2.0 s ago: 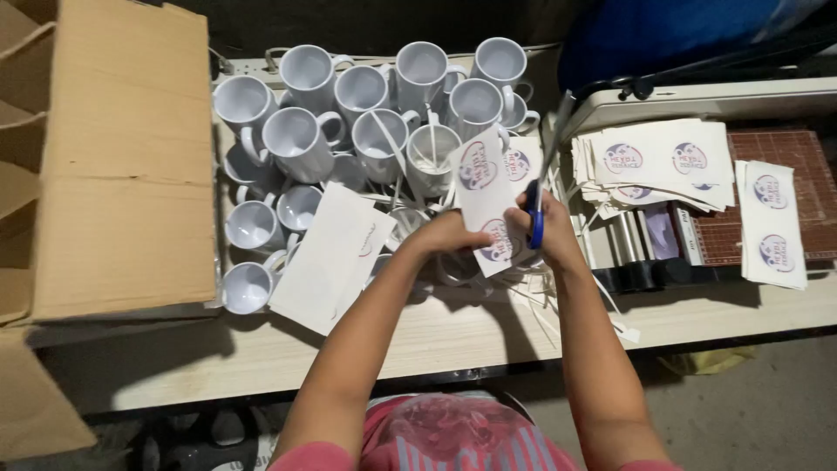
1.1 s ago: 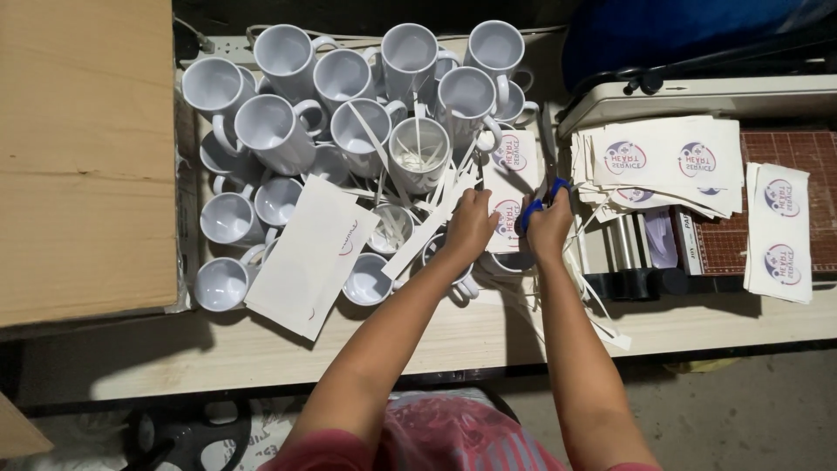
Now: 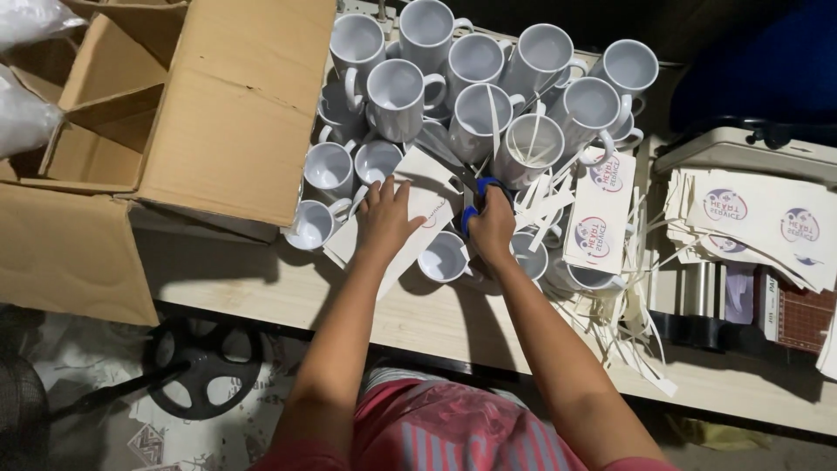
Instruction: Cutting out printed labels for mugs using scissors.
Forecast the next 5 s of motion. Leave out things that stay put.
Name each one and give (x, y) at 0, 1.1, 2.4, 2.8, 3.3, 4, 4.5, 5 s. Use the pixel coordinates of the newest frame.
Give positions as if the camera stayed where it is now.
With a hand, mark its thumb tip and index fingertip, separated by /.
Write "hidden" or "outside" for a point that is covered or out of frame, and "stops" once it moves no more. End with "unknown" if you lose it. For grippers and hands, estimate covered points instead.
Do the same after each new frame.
blue-handled scissors: (472, 183) (491, 164) (526, 216) (532, 205) (528, 205) (537, 210) (542, 214) (556, 178)
white sheet with two Heart Service logos: (400, 217) (386, 135) (444, 99) (452, 105) (453, 113) (457, 150) (455, 167) (499, 181)
left hand: (423, 222)/(405, 182) (352, 146)/(359, 131) (457, 130)/(475, 137) (464, 132)/(482, 141) (468, 140)/(481, 147) (473, 174)/(483, 186) (454, 192)/(456, 194) (472, 170)/(481, 185)
right hand: (476, 205)/(483, 189) (461, 189)/(467, 180) (518, 258)/(500, 238) (530, 244)/(508, 234) (515, 237)/(510, 244) (526, 234)/(512, 241) (548, 229)/(510, 239) (518, 197)/(523, 194)

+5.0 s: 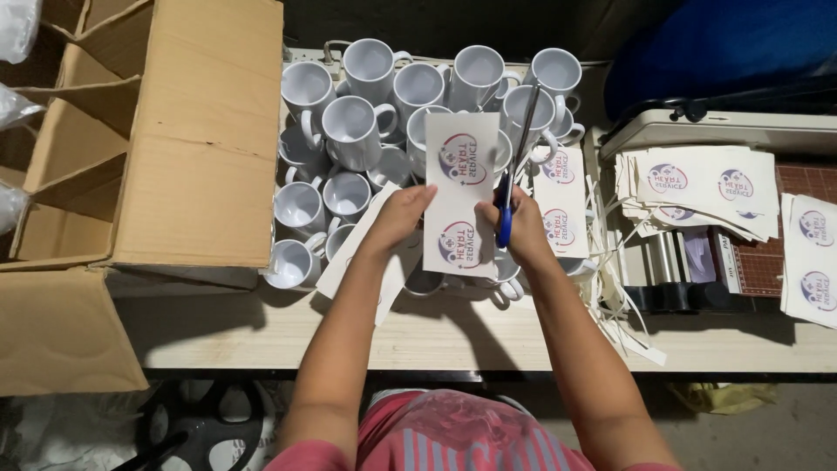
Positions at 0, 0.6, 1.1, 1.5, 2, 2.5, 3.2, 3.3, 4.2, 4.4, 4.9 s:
blue-handled scissors: (510, 183) (523, 176) (481, 229) (480, 222) (480, 222) (482, 216) (499, 217) (501, 217) (509, 221) stops
white sheet with two Heart Service logos: (460, 194) (443, 136) (433, 78) (433, 79) (441, 95) (444, 111) (464, 143) (467, 148) (477, 166) (482, 177) (480, 193)
left hand: (434, 188)/(445, 200) (425, 163)/(419, 179) (416, 104)/(406, 130) (417, 104)/(411, 122) (421, 122)/(409, 149) (426, 135)/(417, 164) (442, 163)/(448, 169) (445, 166)/(451, 174) (457, 182)/(453, 196) (459, 189)/(463, 195) (459, 204)/(459, 216)
right hand: (480, 206)/(484, 202) (494, 200)/(497, 203) (489, 267)/(465, 255) (487, 253)/(471, 257) (487, 252)/(471, 254) (472, 243)/(478, 253) (473, 230)/(475, 243) (474, 229)/(478, 240) (480, 223)/(475, 215) (491, 213)/(479, 210) (489, 217)/(480, 209)

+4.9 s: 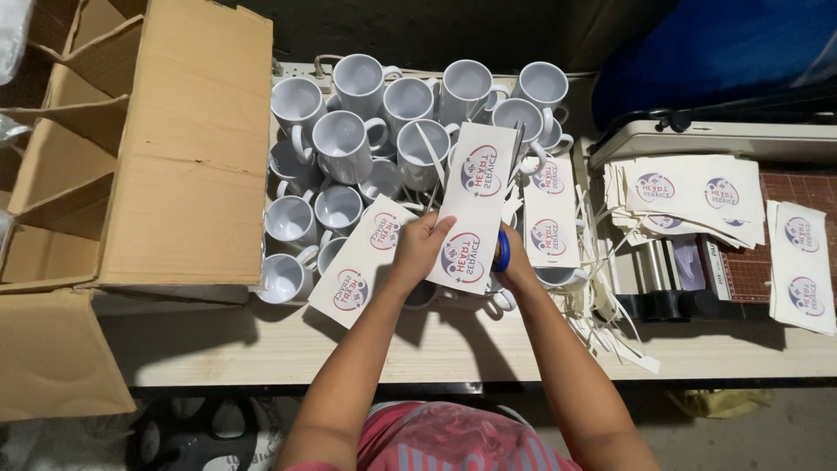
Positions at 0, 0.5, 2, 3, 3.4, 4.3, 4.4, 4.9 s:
blue-handled scissors: (504, 232) (510, 204) (490, 233) (488, 231) (490, 232) (493, 233) (480, 253) (472, 251)
white sheet with two Heart Service logos: (473, 209) (439, 235) (413, 167) (421, 188) (427, 196) (435, 148) (432, 135) (442, 125)
left hand: (453, 220)/(453, 232) (418, 235)/(417, 242) (450, 166)/(453, 176) (453, 188)/(454, 222) (455, 200)/(447, 238) (415, 166)/(410, 184) (409, 154)/(402, 174) (420, 142)/(413, 165)
right hand: (483, 231)/(474, 224) (506, 213)/(484, 235) (491, 270)/(477, 263) (474, 255)/(476, 267) (473, 254)/(475, 267) (474, 255)/(475, 264) (477, 283)/(465, 286) (476, 291)/(466, 290)

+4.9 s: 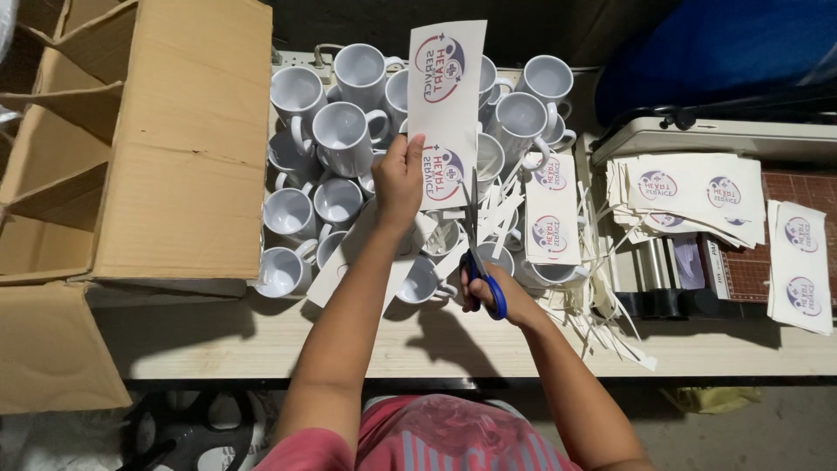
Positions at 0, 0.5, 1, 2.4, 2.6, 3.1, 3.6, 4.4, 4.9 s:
blue-handled scissors: (472, 246) (472, 249) (480, 237) (501, 233) (507, 229) (506, 229) (497, 235) (628, 214) (623, 195)
white sheet with two Heart Service logos: (443, 118) (449, 121) (459, 143) (480, 179) (484, 188) (482, 195) (469, 199) (593, 211) (590, 201)
left hand: (421, 136)/(413, 159) (424, 137)/(418, 161) (435, 159)/(431, 182) (459, 190)/(453, 209) (462, 197)/(451, 219) (461, 204)/(452, 224) (451, 210)/(453, 223) (565, 229)/(560, 200) (560, 216)/(562, 200)
right hand: (476, 287)/(466, 286) (467, 279)/(467, 289) (469, 270)/(467, 277) (479, 240)/(475, 244) (484, 227)/(474, 227) (486, 231)/(475, 226) (478, 233)/(469, 234) (601, 218)/(610, 218) (595, 205)/(611, 206)

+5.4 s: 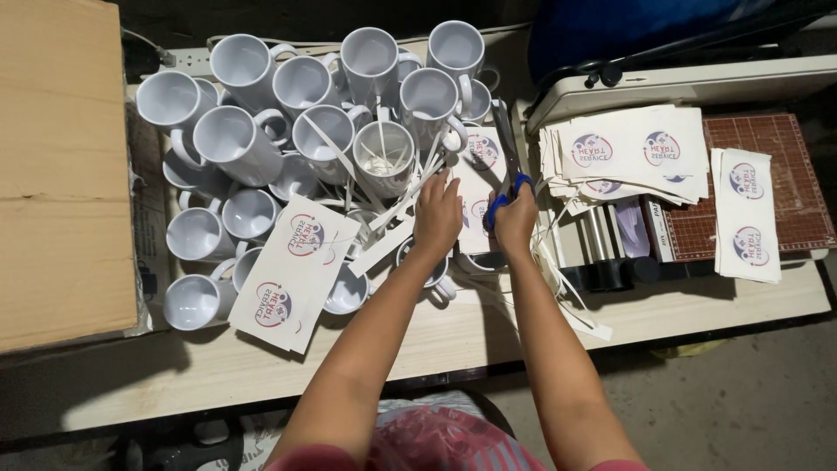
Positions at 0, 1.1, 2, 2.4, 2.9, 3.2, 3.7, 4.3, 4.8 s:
bunch of white paper strips: (399, 217) (414, 203) (424, 194) (426, 186) (404, 166) (406, 143) (422, 152) (425, 184) (425, 180)
left hand: (460, 200)/(457, 181) (434, 230)/(408, 192) (442, 193)/(433, 182) (445, 187)/(440, 185) (412, 176)/(406, 181) (418, 156)/(422, 162) (437, 172)/(426, 178) (428, 191)/(424, 188) (408, 182)/(439, 153)

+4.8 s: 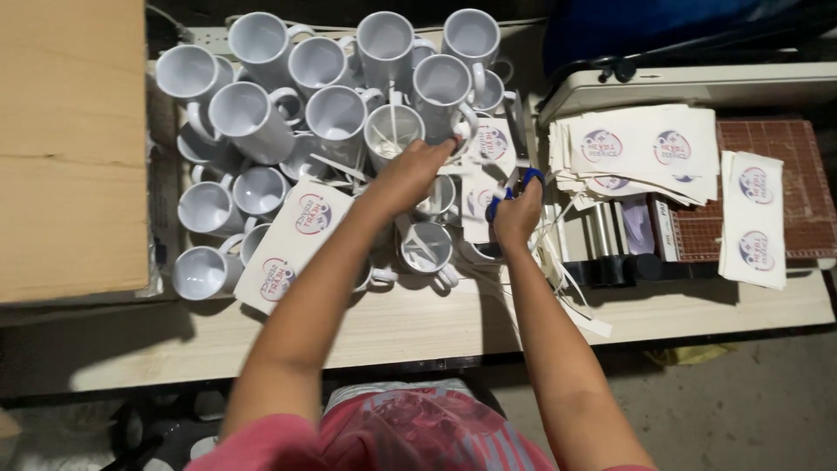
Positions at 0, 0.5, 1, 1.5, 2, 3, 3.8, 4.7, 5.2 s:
blue-handled scissors: (519, 170) (519, 172) (519, 170) (521, 170) (523, 173) (525, 170) (492, 184) (595, 182) (554, 192)
bunch of white paper strips: (439, 167) (387, 194) (397, 199) (371, 172) (418, 116) (422, 86) (368, 102) (588, 162) (538, 205)
left hand: (424, 167)/(456, 140) (376, 202)/(372, 198) (385, 201)/(387, 195) (363, 174)/(364, 167) (414, 134)/(407, 126) (406, 111)/(416, 98) (360, 68)/(376, 88) (557, 195)/(563, 168) (555, 218)/(546, 202)
right hand: (509, 189)/(526, 174) (503, 180)/(522, 179) (502, 182)/(523, 178) (507, 182)/(524, 179) (509, 184)/(528, 179) (508, 181)/(531, 177) (462, 200)/(472, 192) (564, 172)/(558, 183) (555, 216)/(564, 209)

